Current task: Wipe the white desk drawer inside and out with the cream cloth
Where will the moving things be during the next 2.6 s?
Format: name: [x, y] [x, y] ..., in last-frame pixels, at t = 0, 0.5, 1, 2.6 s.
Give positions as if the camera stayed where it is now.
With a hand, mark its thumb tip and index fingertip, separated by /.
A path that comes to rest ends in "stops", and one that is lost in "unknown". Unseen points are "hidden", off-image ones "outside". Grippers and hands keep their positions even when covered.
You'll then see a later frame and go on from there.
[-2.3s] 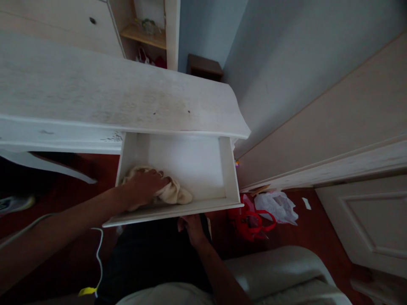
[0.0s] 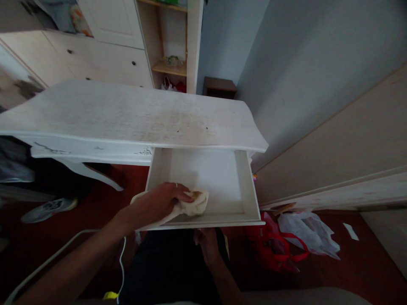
cream cloth: [186, 204] [193, 84] [190, 121] [190, 121]
white desk drawer: [202, 186] [202, 186] [202, 186] [201, 173]
left hand: [174, 200]/[194, 202] [182, 96]/[197, 88] [162, 111]/[156, 100] [149, 125]/[152, 124]
right hand: [201, 225]/[198, 233] [202, 224]/[195, 227] [205, 228]/[199, 236] [211, 189]/[201, 198]

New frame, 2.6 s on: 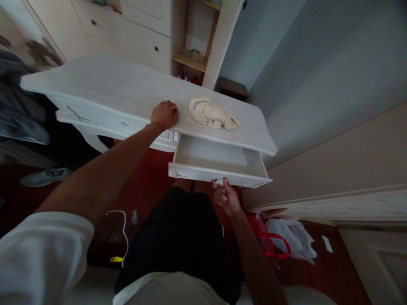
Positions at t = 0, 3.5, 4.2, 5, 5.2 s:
white desk drawer: [219, 162] [230, 138] [217, 144] [218, 148] [215, 155]
left hand: [176, 111]/[177, 111] [173, 114]/[177, 113] [215, 145]/[218, 149] [217, 156]/[223, 160] [218, 169]/[224, 175]
right hand: [225, 178]/[214, 184] [288, 97]/[287, 85] [205, 119]/[211, 108] stops

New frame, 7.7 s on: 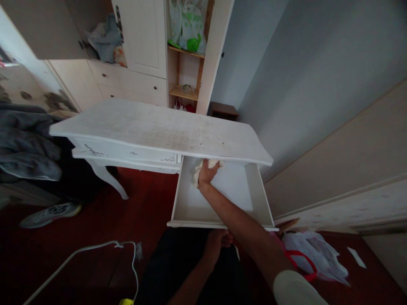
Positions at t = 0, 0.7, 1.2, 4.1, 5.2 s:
cream cloth: [202, 169] [189, 196] [200, 212] [193, 197] [239, 210]
right hand: [207, 160]/[216, 158] [182, 186]/[185, 180] [211, 215]/[196, 216] [185, 189]/[185, 179] [247, 217]/[235, 214]

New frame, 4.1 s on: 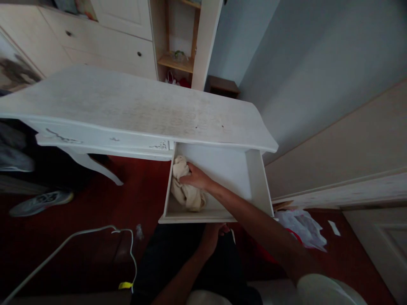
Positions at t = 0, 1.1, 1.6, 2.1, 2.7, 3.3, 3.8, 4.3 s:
cream cloth: [188, 188] [238, 200] [240, 182] [234, 157] [244, 195] [267, 192] [236, 228] [158, 195]
right hand: [179, 180]/[179, 168] [245, 207]/[233, 203] [241, 175]/[233, 174] [239, 155]/[233, 151] [246, 194]/[236, 186] [272, 198]/[267, 182] [252, 249]/[231, 218] [162, 196]/[157, 177]

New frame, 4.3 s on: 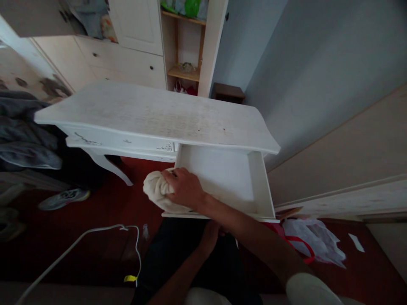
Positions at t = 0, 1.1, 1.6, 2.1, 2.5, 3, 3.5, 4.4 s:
cream cloth: [162, 191] [217, 179] [202, 167] [200, 199] [221, 202] [244, 193] [235, 160] [202, 174]
right hand: [165, 191]/[162, 175] [212, 185]/[221, 161] [191, 166]/[194, 150] [184, 204]/[180, 194] [222, 207]/[211, 205] [242, 196]/[234, 192] [236, 159]/[236, 150] [193, 164]/[190, 159]

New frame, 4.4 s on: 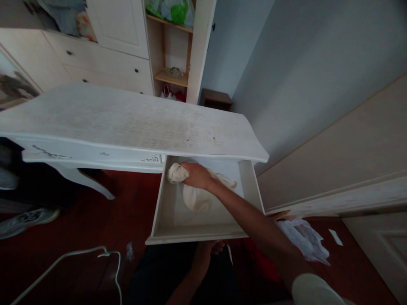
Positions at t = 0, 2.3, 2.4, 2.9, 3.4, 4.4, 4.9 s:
cream cloth: [193, 187] [224, 133] [223, 133] [223, 134] [223, 135] [223, 136] [220, 135]
white desk drawer: [206, 200] [211, 196] [211, 197] [213, 193] [210, 173] [207, 163] [206, 163]
left hand: [218, 235]/[221, 242] [209, 238]/[218, 240] [210, 238]/[219, 240] [217, 228]/[225, 233] [213, 183]/[219, 192] [209, 161]/[212, 168] [172, 130]/[173, 133]
right hand: [183, 178]/[179, 171] [243, 135]/[241, 130] [243, 135]/[241, 130] [241, 137]/[240, 131] [241, 138]/[240, 131] [240, 139]/[241, 130] [224, 150]/[227, 132]

